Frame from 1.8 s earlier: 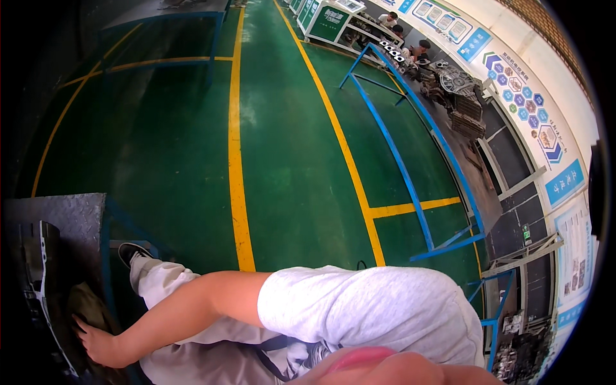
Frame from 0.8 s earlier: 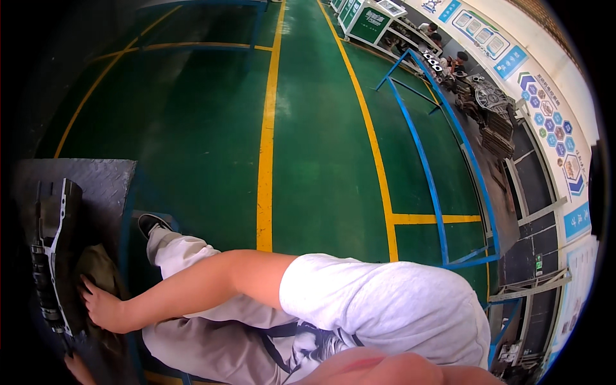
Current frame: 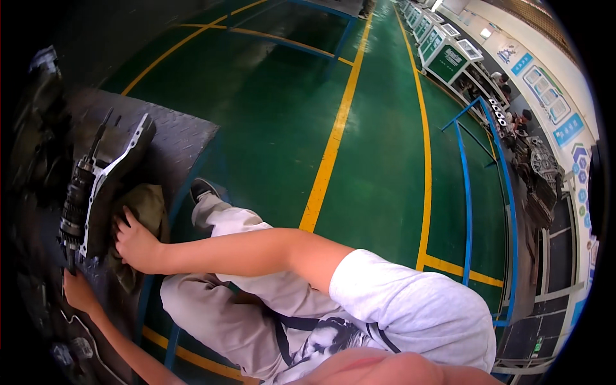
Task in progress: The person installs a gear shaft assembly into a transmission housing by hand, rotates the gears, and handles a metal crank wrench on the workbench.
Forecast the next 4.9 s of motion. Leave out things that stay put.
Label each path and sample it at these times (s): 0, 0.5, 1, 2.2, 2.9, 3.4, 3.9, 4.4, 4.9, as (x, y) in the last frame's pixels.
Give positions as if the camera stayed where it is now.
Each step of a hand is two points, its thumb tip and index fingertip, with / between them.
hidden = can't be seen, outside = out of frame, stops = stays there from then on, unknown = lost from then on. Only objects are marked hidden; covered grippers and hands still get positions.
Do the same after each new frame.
steel gear shaft assembly: (77, 197) (72, 224) (73, 216) (71, 225) (78, 207) (78, 205) (74, 210) (72, 217) (70, 218)
left hand: (71, 269)/(65, 270) (80, 259)/(80, 264) (84, 258)/(81, 259) (79, 260)/(77, 264) (78, 261)/(76, 265) (75, 261)/(68, 261) (74, 264)/(67, 263) (77, 270)/(74, 268) (77, 264)/(77, 269)
right hand: (126, 263)/(121, 241) (131, 250)/(120, 229) (135, 281)/(110, 269) (87, 236)/(68, 218) (107, 238)/(90, 215) (94, 249)/(81, 218) (86, 258)/(75, 229) (82, 249)/(80, 237) (74, 228)/(76, 208)

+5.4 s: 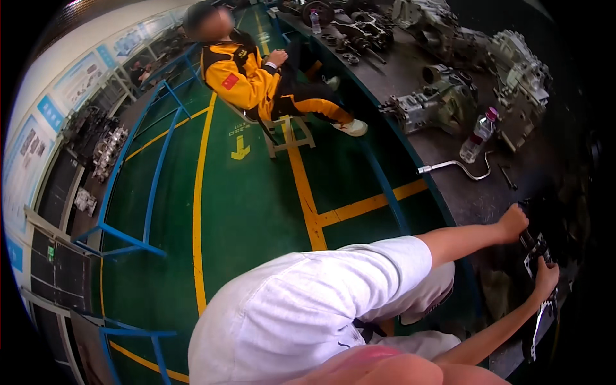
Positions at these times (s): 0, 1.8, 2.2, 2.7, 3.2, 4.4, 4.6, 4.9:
right hand: (543, 258)/(547, 267) (537, 269)/(554, 248) (536, 265)/(553, 247) (548, 253)/(555, 255) (549, 255)/(551, 265) stops

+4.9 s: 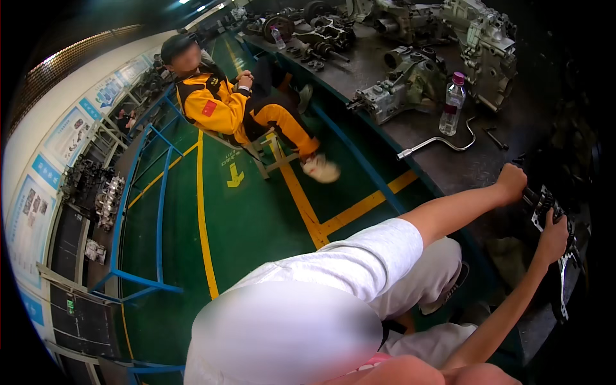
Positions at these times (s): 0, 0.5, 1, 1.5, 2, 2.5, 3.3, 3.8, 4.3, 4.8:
left hand: (519, 191)/(517, 187) (520, 190)/(518, 187) (519, 188)/(517, 184) (519, 189)/(517, 186) (517, 188)/(519, 185) (509, 172)/(507, 168) (510, 168)/(507, 156) (513, 179)/(516, 168) (511, 171)/(509, 160) (507, 169)/(511, 154)
right hand: (553, 209)/(559, 219) (552, 208)/(559, 218) (551, 208)/(556, 218) (552, 210)/(556, 223) (550, 219)/(553, 226) (534, 204)/(551, 200) (532, 206)/(554, 203) (536, 207)/(554, 203) (534, 203)/(552, 200) (535, 209)/(553, 208)

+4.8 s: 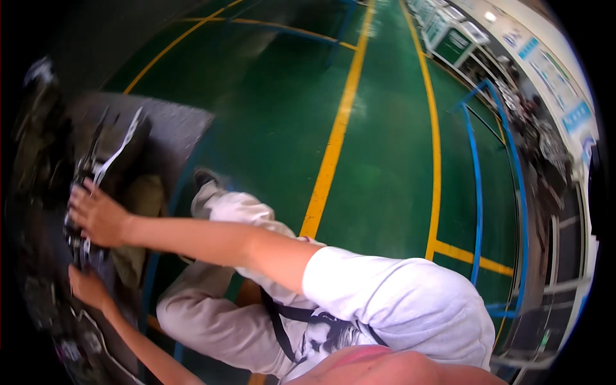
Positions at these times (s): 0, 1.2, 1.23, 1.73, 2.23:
left hand: (81, 268)/(70, 267) (85, 259)/(83, 266) (85, 259)/(83, 267) (87, 261)/(83, 267) (65, 245)/(56, 237)
right hand: (83, 243)/(71, 217) (87, 200)/(80, 185) (87, 200)/(80, 186) (91, 197)/(87, 191) (106, 232)/(93, 222)

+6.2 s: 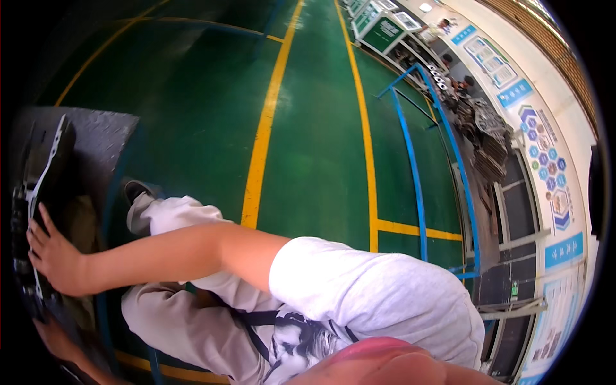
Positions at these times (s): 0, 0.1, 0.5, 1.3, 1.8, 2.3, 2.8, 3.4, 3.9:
right hand: (48, 272)/(33, 248) (47, 270)/(37, 248) (52, 281)/(36, 248) (58, 290)/(37, 259) unknown

